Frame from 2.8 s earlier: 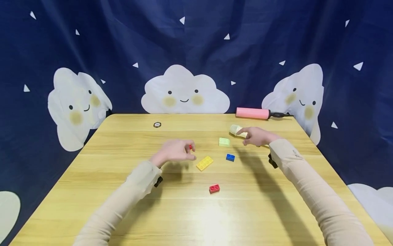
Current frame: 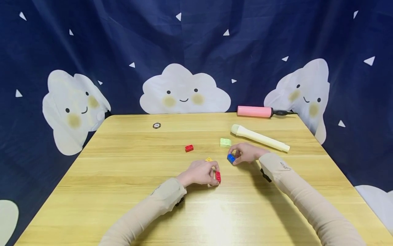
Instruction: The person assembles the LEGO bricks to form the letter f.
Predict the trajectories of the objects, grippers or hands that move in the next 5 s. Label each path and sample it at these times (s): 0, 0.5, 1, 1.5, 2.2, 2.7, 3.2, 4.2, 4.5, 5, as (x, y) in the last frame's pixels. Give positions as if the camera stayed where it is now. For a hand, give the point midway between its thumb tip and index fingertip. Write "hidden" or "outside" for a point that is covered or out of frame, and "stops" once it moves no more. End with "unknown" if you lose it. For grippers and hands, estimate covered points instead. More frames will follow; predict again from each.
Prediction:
small blue LEGO brick: (231, 159) (231, 159) (225, 164) (219, 171) (217, 173) stops
left hand: (217, 179) (217, 179) (217, 180) (216, 179) (215, 179) (215, 179) (215, 178) (213, 178) (206, 169) (203, 167)
right hand: (230, 161) (230, 161) (225, 167) (218, 176) (216, 178) stops

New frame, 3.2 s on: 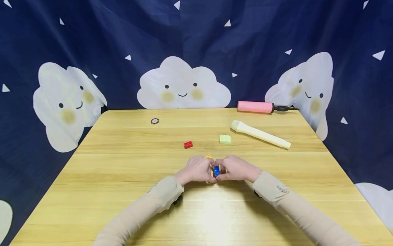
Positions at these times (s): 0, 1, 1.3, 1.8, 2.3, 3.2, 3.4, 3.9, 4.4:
flat yellow LEGO plate: (209, 157) (209, 157) (209, 157) (206, 162) (206, 162) (212, 159) (217, 166) (220, 170) (220, 170)
left hand: (214, 176) (213, 176) (206, 168) (202, 165) (201, 167) (206, 163) (210, 170) (214, 172) (216, 173)

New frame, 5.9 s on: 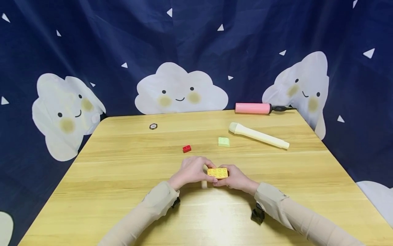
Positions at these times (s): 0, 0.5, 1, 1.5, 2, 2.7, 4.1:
small red LEGO brick: (187, 148) (187, 148) (188, 149) (188, 151) (194, 155) (213, 165) (214, 171)
left hand: (216, 177) (193, 148) (187, 150) (188, 153) (194, 158) (213, 168) (214, 174)

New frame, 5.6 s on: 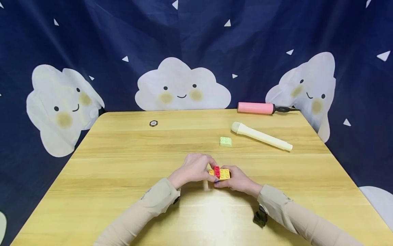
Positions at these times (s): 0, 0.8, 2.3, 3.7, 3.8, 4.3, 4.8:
light green LEGO brick: (226, 141) (226, 141) (226, 141) (226, 141) (224, 144) (222, 144) (223, 158)
right hand: (215, 183) (214, 184) (217, 182) (225, 145) (225, 146) (224, 146) (225, 160)

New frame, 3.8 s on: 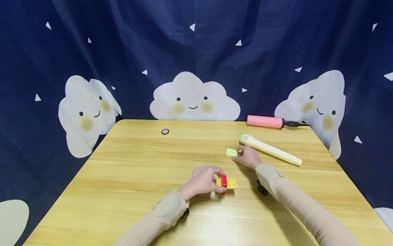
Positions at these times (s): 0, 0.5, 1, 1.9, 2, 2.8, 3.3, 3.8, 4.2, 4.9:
light green LEGO brick: (232, 153) (230, 153) (231, 166) (229, 177) (229, 177) stops
right hand: (233, 155) (232, 155) (232, 168) (229, 180) (229, 180) (230, 181) (230, 181) (233, 183) stops

